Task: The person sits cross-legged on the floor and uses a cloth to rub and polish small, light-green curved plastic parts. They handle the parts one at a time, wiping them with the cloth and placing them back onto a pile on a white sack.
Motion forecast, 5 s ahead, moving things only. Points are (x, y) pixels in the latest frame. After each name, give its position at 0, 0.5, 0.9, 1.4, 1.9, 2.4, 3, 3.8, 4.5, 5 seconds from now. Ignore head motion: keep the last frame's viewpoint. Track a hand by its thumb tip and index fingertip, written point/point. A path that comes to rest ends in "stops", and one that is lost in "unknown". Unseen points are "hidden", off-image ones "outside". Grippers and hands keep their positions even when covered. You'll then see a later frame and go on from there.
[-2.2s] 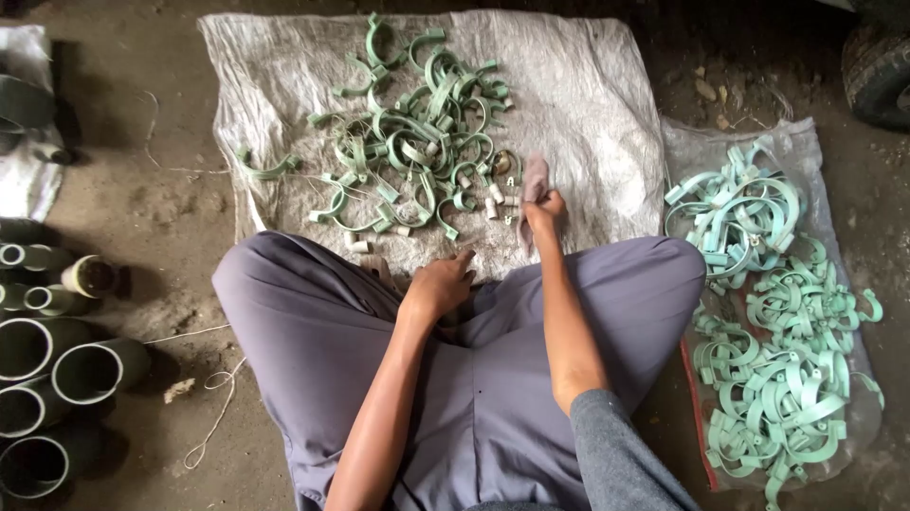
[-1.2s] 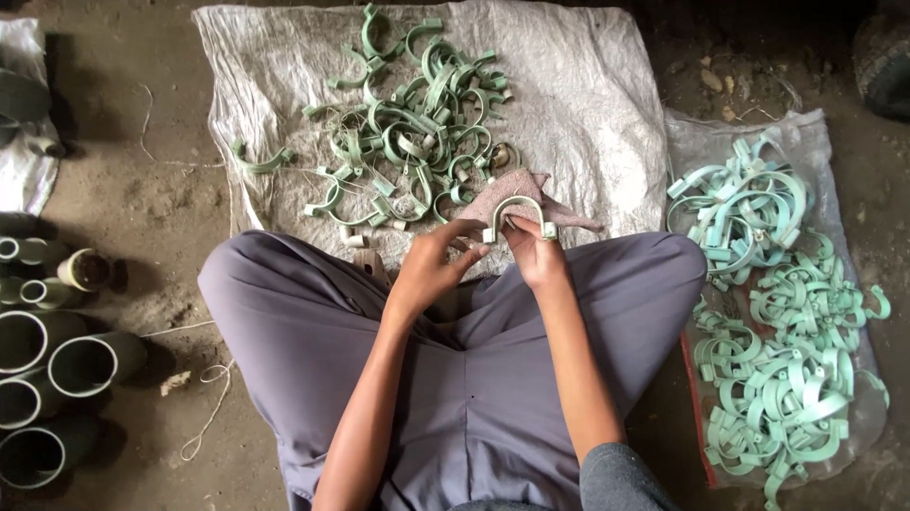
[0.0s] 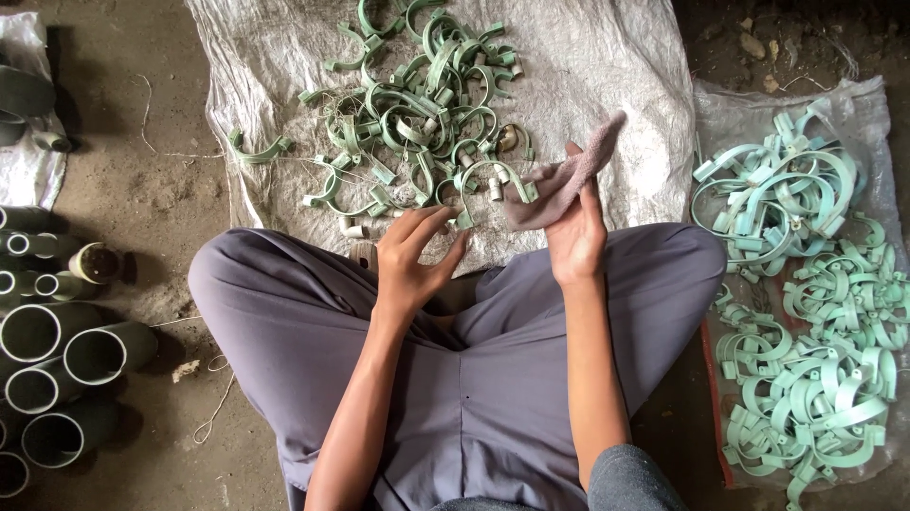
pinkish-brown cloth: (563, 185) (555, 183) (549, 186) (541, 198) (513, 197) (510, 195) (499, 197) (486, 215) (487, 206) (470, 202)
light-green curved plastic pipe clamp: (491, 168) (492, 167) (496, 166) (496, 175) (480, 200) (476, 206) (471, 212) (457, 204) (460, 200) (455, 177)
left hand: (467, 226)/(460, 215) (466, 226)/(462, 214) (468, 223)/(463, 212) (469, 229)/(467, 219) (473, 236)/(470, 227) (477, 241)/(472, 229) (476, 243)/(467, 225) (448, 223)/(447, 208) (455, 228)/(457, 216) (431, 216)/(430, 200)
right hand: (587, 180)/(573, 156) (562, 209)/(567, 147) (546, 204)/(560, 163) (537, 200)/(529, 202) (524, 200)/(520, 220) (526, 199)/(514, 226) (519, 198)/(497, 208) (508, 214)/(493, 214) (513, 189)/(484, 200) (466, 219)/(470, 188)

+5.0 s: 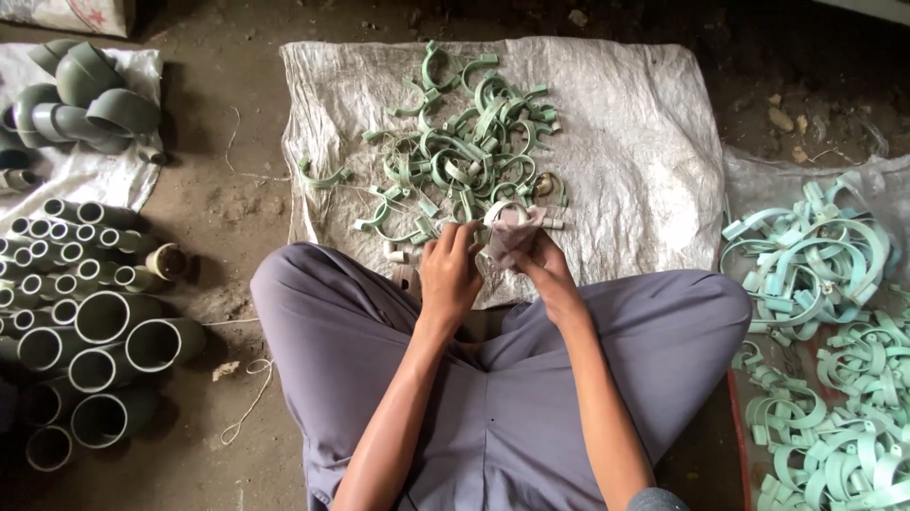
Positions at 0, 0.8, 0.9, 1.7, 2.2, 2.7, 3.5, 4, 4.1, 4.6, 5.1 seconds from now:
pinkish-brown cloth: (512, 233) (520, 245) (513, 251) (532, 275) (534, 253) (514, 232) (526, 223) (521, 227) (521, 227) (522, 227) (488, 237)
light-green curved plastic pipe clamp: (502, 209) (486, 236) (484, 246) hidden hidden (488, 241) (495, 214) (488, 224) (490, 224) (488, 221) (455, 237)
left hand: (478, 241)/(480, 226) (470, 282)/(482, 259) (474, 282)/(478, 263) (495, 314)/(498, 296) (494, 298)/(496, 288) (483, 264)/(484, 249) (491, 236)/(490, 222) (492, 236)/(488, 220) (490, 240)/(486, 216) (488, 248)/(482, 220) (462, 241)/(468, 226)
right hand: (508, 247)/(513, 221) (543, 256)/(531, 263) (535, 259)/(524, 283) (557, 289)/(545, 311) (562, 261)/(549, 283) (542, 228)/(534, 266) (550, 228)/(547, 266) (543, 232)/(545, 267) (540, 233)/(532, 266) (544, 216)/(524, 236) (502, 234)/(489, 246)

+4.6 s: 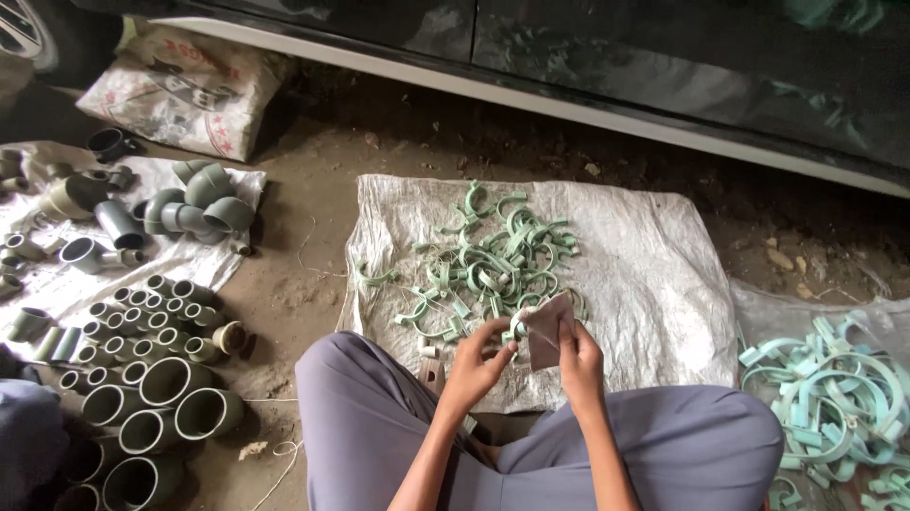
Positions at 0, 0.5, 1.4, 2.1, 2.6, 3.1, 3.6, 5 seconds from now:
pinkish-brown cloth: (547, 329) (518, 335) (575, 326) (554, 320) (544, 326) (550, 329) (551, 323) (553, 336)
light-green curved plastic pipe clamp: (519, 321) (490, 332) (524, 308) (532, 318) (520, 327) stops
left hand: (519, 342)/(515, 319) (498, 334)/(503, 323) (523, 319)/(519, 304) (531, 333)/(530, 313) stops
right hand: (567, 321)/(549, 337) (531, 333)/(518, 343) (591, 318)/(590, 304) (559, 317)/(554, 302) (551, 332)/(532, 320) (556, 336)/(537, 322) (559, 333)/(538, 318) (553, 322)/(548, 317)

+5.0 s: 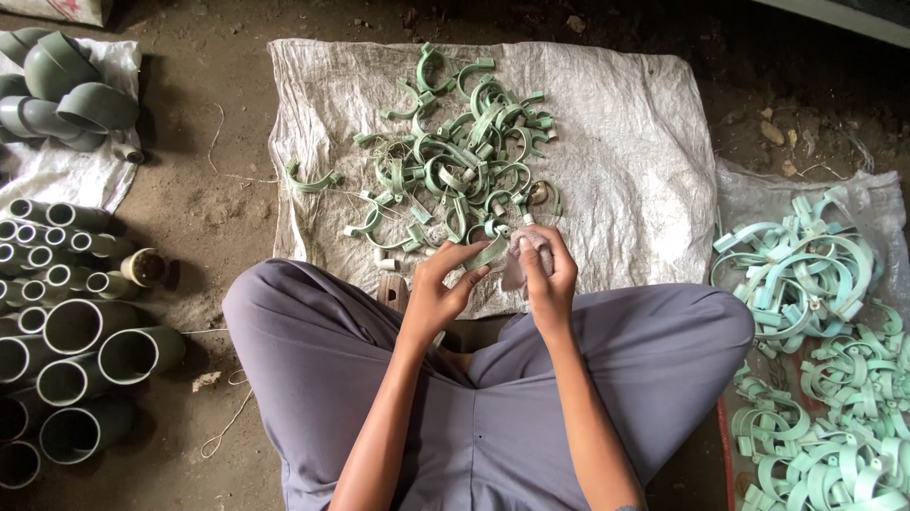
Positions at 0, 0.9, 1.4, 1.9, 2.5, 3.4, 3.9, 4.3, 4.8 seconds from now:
pinkish-brown cloth: (525, 260) (511, 261) (499, 268) (492, 273) (512, 258) (507, 268) (504, 256) (498, 251) (504, 255)
left hand: (494, 268)/(491, 244) (498, 273)/(499, 254) (492, 271)/(493, 253) (487, 274)/(490, 254) (487, 267)/(489, 252) (487, 260)/(478, 223) (474, 262)/(482, 243) (472, 265)/(483, 254) (473, 268)/(480, 259)
right hand: (525, 244)/(519, 236) (512, 255)/(501, 262) (506, 268)/(490, 271) (509, 274)/(487, 272) (499, 250)/(495, 244) (493, 250)/(498, 242) (496, 258)/(492, 246) (507, 248)/(491, 252) (502, 248)/(493, 254)

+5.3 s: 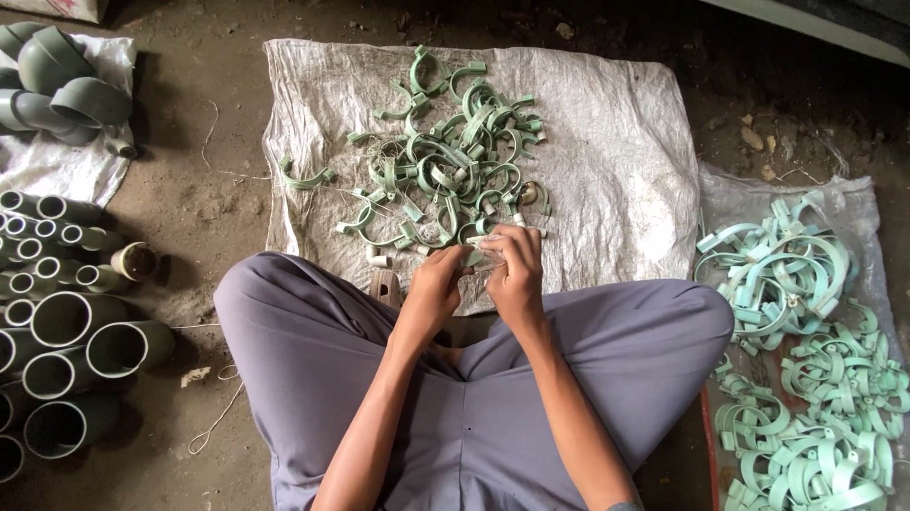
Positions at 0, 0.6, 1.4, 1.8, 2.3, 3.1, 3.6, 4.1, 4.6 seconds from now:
pinkish-brown cloth: (493, 253) (496, 261) (508, 242) (514, 236) (494, 238) (506, 234) (516, 232) (507, 245) (514, 250)
light-green curved plastic pipe clamp: (475, 251) (475, 256) (480, 241) (472, 238) (472, 244) (478, 251) (473, 244) (467, 232) (477, 236)
left hand: (471, 268)/(478, 258) (466, 271)/(474, 255) (481, 259)/(479, 232) (466, 255)/(466, 236) (466, 257)/(467, 241) (474, 270)/(472, 249) (467, 262)/(468, 241) (449, 244)/(461, 228) (462, 251)/(473, 231)
right hand: (494, 243)/(485, 251) (494, 237)/(487, 237) (492, 226)/(493, 221) (510, 227)/(514, 218) (484, 235)/(484, 234) (506, 230)/(498, 232) (502, 225)/(502, 222) (513, 229)/(511, 209) (500, 242)/(506, 221)

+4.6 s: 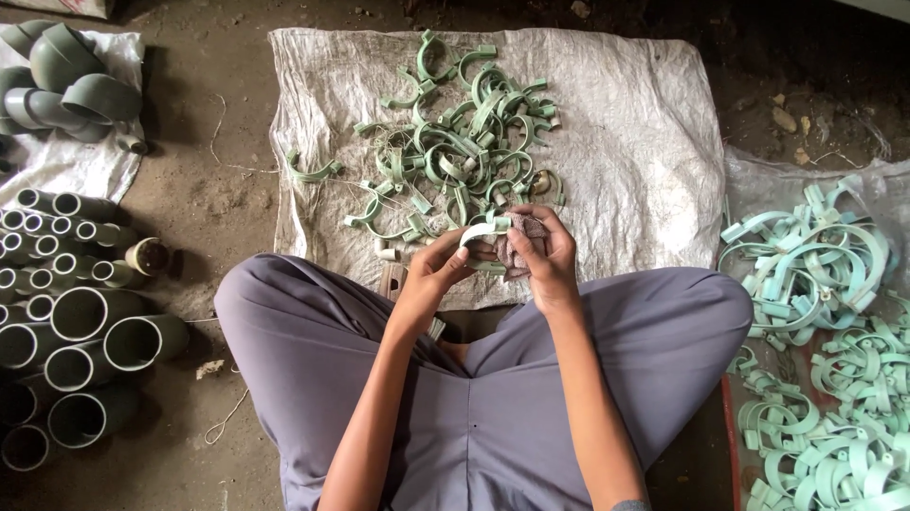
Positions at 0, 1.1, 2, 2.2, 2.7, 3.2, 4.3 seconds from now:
pinkish-brown cloth: (522, 244) (507, 239) (511, 242) (498, 251) (509, 244) (507, 251) (485, 260)
light-green curved plastic pipe clamp: (482, 230) (464, 243) (468, 240) (467, 237) (469, 240) (470, 243) (462, 246)
left hand: (466, 247)/(479, 225) (472, 249)/(464, 230) (476, 250)/(472, 225) (469, 251)/(459, 211) (469, 257)/(439, 201) (468, 260)/(444, 204) (468, 261)/(453, 207)
right hand: (507, 236)/(513, 213) (488, 240)/(493, 219) (493, 234)/(498, 225) (488, 243)/(484, 233) (495, 234)/(497, 225) (494, 233)/(501, 227) (475, 253)/(486, 260)

